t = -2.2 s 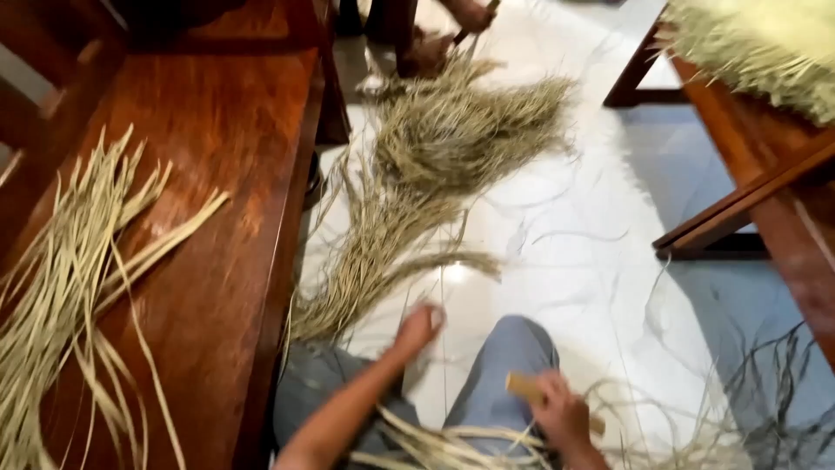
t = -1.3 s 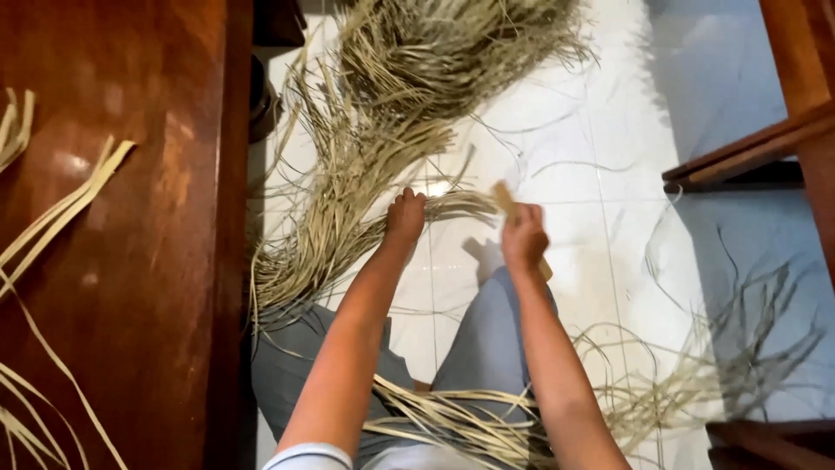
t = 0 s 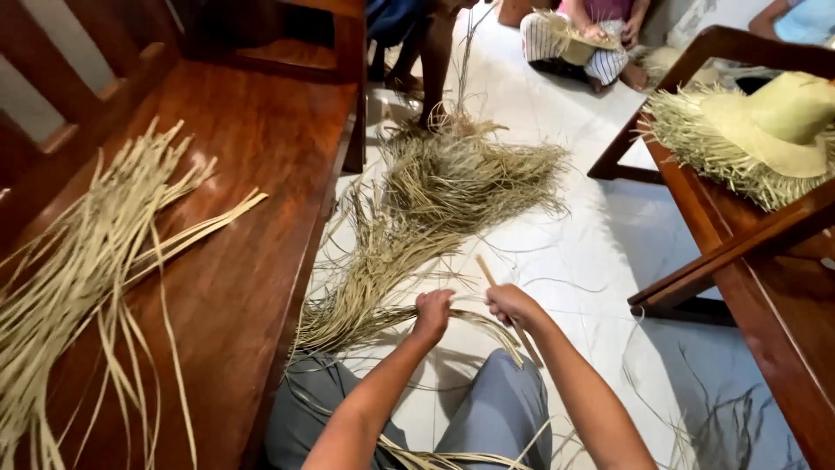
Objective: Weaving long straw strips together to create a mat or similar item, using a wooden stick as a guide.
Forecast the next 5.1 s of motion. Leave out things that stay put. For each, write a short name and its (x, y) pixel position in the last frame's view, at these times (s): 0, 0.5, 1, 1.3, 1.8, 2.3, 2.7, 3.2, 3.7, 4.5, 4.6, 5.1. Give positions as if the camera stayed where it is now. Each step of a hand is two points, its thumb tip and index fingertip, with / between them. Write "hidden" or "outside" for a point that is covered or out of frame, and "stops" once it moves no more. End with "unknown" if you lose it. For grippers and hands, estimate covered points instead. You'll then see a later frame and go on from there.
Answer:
flat wooden stick: (509, 311) (802, 365) (687, 324) (601, 294) (531, 287) (547, 297) (532, 318) (533, 319) (530, 324) stops
small bunch of long straw strips: (463, 315) (691, 279) (677, 251) (663, 224) (541, 233) (534, 253) (513, 285) (511, 289) (514, 296) (500, 324) (507, 317) (500, 315)
left hand: (448, 308)/(455, 292) (381, 333)/(379, 326) (393, 327)/(392, 326) (467, 296)/(467, 295) (489, 278)/(488, 283) (499, 315)/(501, 313) (500, 298)/(503, 308) (503, 312)/(498, 308) (505, 321)/(500, 320) (493, 334)/(495, 337) (496, 338)/(498, 331) (493, 325)/(492, 327)
right hand: (490, 298)/(490, 303) (788, 373)/(792, 342) unknown

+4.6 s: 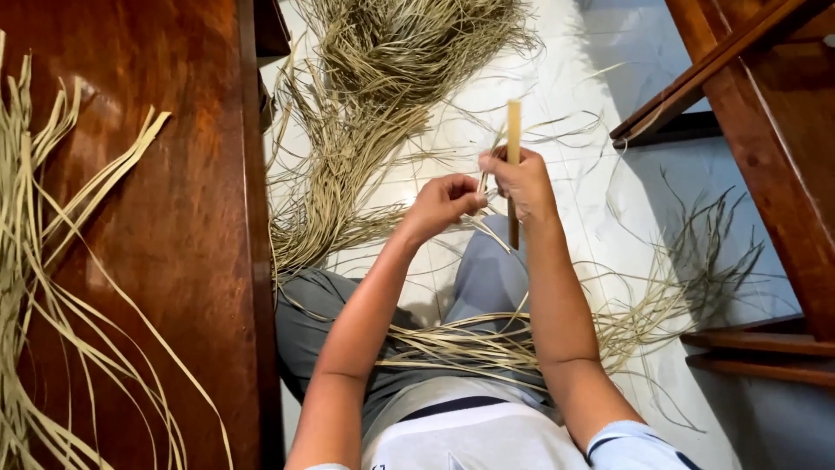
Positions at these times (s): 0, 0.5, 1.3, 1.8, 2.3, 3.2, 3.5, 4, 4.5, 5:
flat wooden stick: (514, 174) (511, 176) (523, 175) (722, 170) (485, 160) (543, 153) (588, 185) (484, 135) (458, 140) (476, 123)
small bunch of long straw strips: (487, 172) (478, 172) (498, 199) (470, 211) (466, 160) (493, 141) (412, 23) (469, 147) (440, 133) (447, 132)
left hand: (478, 198)/(480, 191) (473, 185)/(472, 188) (486, 205)/(491, 211) (442, 204)/(446, 209) (470, 179)/(461, 184) (453, 141)/(470, 159) (344, 99)/(378, 85) (461, 154)/(453, 162) (441, 149)/(434, 156) (418, 144)/(416, 150)
right hand: (477, 162)/(493, 164) (475, 156)/(486, 157) (510, 142)/(509, 146) (659, 166)/(699, 160) (461, 150)/(475, 152) (533, 132)/(545, 154) (587, 164)/(591, 176) (459, 117)/(476, 138) (435, 111)/(455, 139) (464, 99)/(479, 119)

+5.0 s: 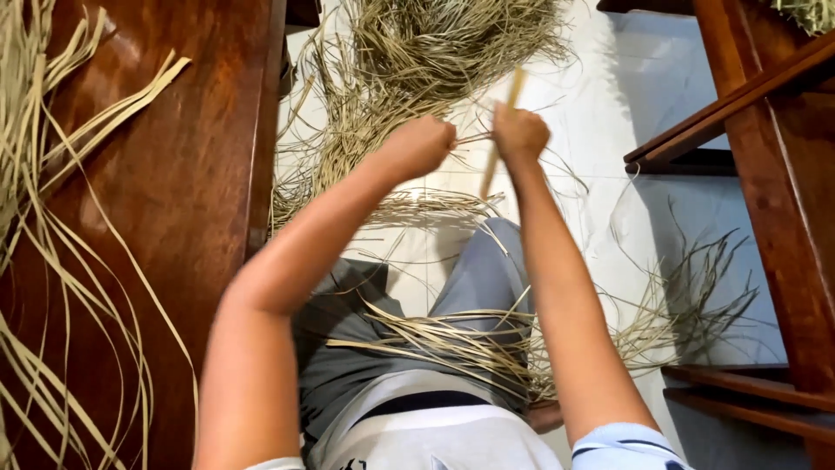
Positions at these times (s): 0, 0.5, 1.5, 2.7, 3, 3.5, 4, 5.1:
flat wooden stick: (502, 134) (630, 221) (502, 81) (545, 81) (503, 104) (568, 122) (671, 203) (504, 64)
small bunch of long straw strips: (474, 137) (460, 121) (479, 93) (492, 111) (480, 104) (477, 106) (468, 120) (486, 79)
left hand: (446, 143)/(442, 148) outside (472, 92)/(465, 104) (470, 114)/(470, 113) (467, 115)/(463, 123) (389, 97)/(384, 114) outside/(193, 14) (475, 79)/(467, 97)
right hand: (496, 108)/(505, 131) (640, 184)/(643, 213) (484, 55)/(499, 96) (536, 52)/(517, 68) (481, 71)/(507, 110) (577, 98)/(571, 117) (679, 171)/(677, 188) (501, 27)/(504, 68)

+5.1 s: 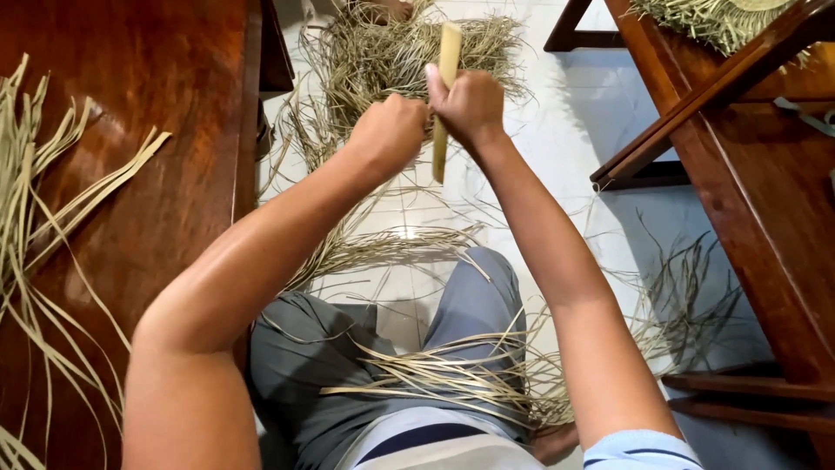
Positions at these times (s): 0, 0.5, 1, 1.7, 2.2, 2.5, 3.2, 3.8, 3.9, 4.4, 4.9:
flat wooden stick: (445, 102) (591, 166) (611, 91) (443, 128) (576, 163) (634, 210) (436, 132) (514, 137) (546, 152) (611, 161) (441, 149)
small bunch of long straw strips: (431, 117) (411, 125) (360, 75) (429, 134) (417, 145) (394, 157) (421, 127) (446, 149) (442, 150) (272, 82) (424, 136)
left hand: (418, 120)/(415, 136) (221, 92)/(224, 105) (303, 78)/(312, 89) (413, 150)/(414, 162) (247, 154)/(258, 153) (87, 123)/(77, 131) (407, 130)/(404, 139) (379, 175)/(380, 191) (326, 167)/(333, 182) (223, 107)/(219, 120) (413, 139)/(410, 145)
right hand: (436, 71)/(446, 105) (602, 136)/(604, 155) (593, 103)/(595, 74) (427, 103)/(454, 126) (583, 136)/(584, 151) (643, 182)/(647, 204) (412, 99)/(430, 120) (509, 116)/(522, 126) (548, 148)/(554, 148) (608, 149)/(611, 163) (411, 113)/(434, 140)

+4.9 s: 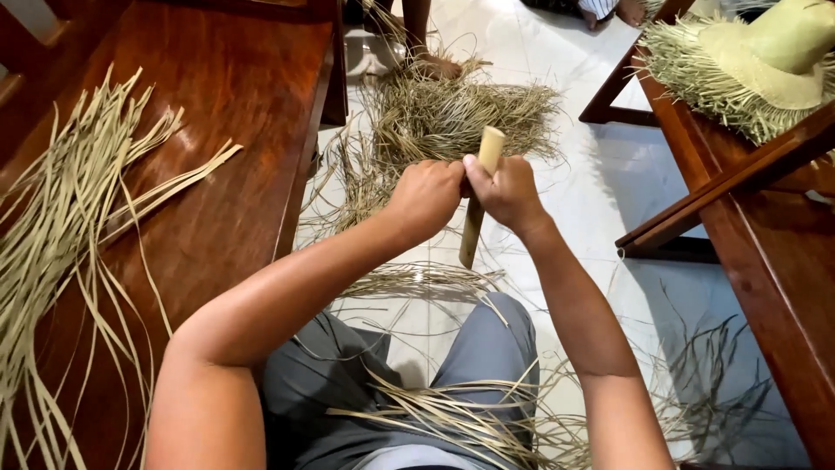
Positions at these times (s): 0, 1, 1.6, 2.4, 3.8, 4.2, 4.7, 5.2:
flat wooden stick: (480, 196) (545, 215) (504, 201) (534, 229) (530, 187) (614, 265) (529, 280) (477, 163)
small bunch of long straw strips: (466, 183) (438, 157) (412, 170) (450, 181) (418, 192) (311, 134) (393, 169) (431, 201)
left hand: (455, 185)/(452, 189) (272, 126)/(298, 139) (487, 202)/(490, 201) (386, 156)/(407, 173) (442, 200)/(452, 219) (278, 123)/(293, 136) (412, 193)/(425, 206) (444, 228)/(441, 247)
right hand: (459, 162)/(474, 188) (547, 183)/(552, 202) (485, 174)/(509, 193) (529, 203)/(542, 216) (549, 158)/(542, 163) (620, 235)/(621, 259) (512, 279)/(504, 295) (447, 193)/(443, 205)

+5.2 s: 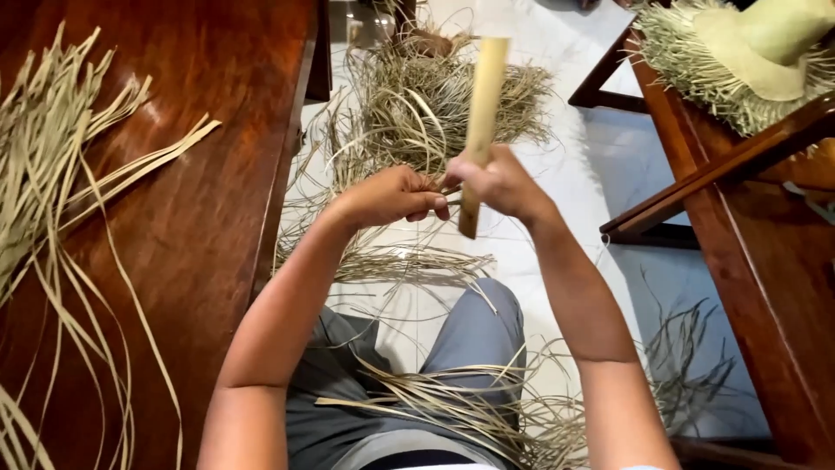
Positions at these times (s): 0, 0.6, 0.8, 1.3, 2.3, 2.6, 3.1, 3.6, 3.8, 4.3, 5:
flat wooden stick: (480, 137) (495, 130) (543, 159) (603, 225) (595, 132) (597, 239) (620, 167) (463, 173) (473, 170) (569, 188) (528, 248)
small bunch of long straw strips: (431, 176) (435, 168) (442, 172) (329, 100) (440, 159) (295, 115) (424, 160) (444, 204) (452, 206) (436, 165) (475, 238)
left hand: (443, 205)/(440, 224) (444, 180)/(449, 203) (413, 166)/(428, 187) (348, 112)/(370, 117) (390, 157)/(406, 178) (294, 96)/(325, 108) (452, 195)/(449, 202) (442, 215)/(438, 222) (453, 215)/(448, 222) (318, 122)/(338, 154) (465, 230)/(471, 237)
right hand: (448, 167)/(443, 181) (462, 144)/(482, 170) (523, 171)/(528, 190) (582, 236)/(581, 248) (557, 137)/(567, 151) (576, 259)/(581, 270) (579, 173)/(555, 193) (441, 188)/(460, 220) (449, 180)/(472, 206) (548, 200)/(555, 213) (488, 225)/(473, 215)

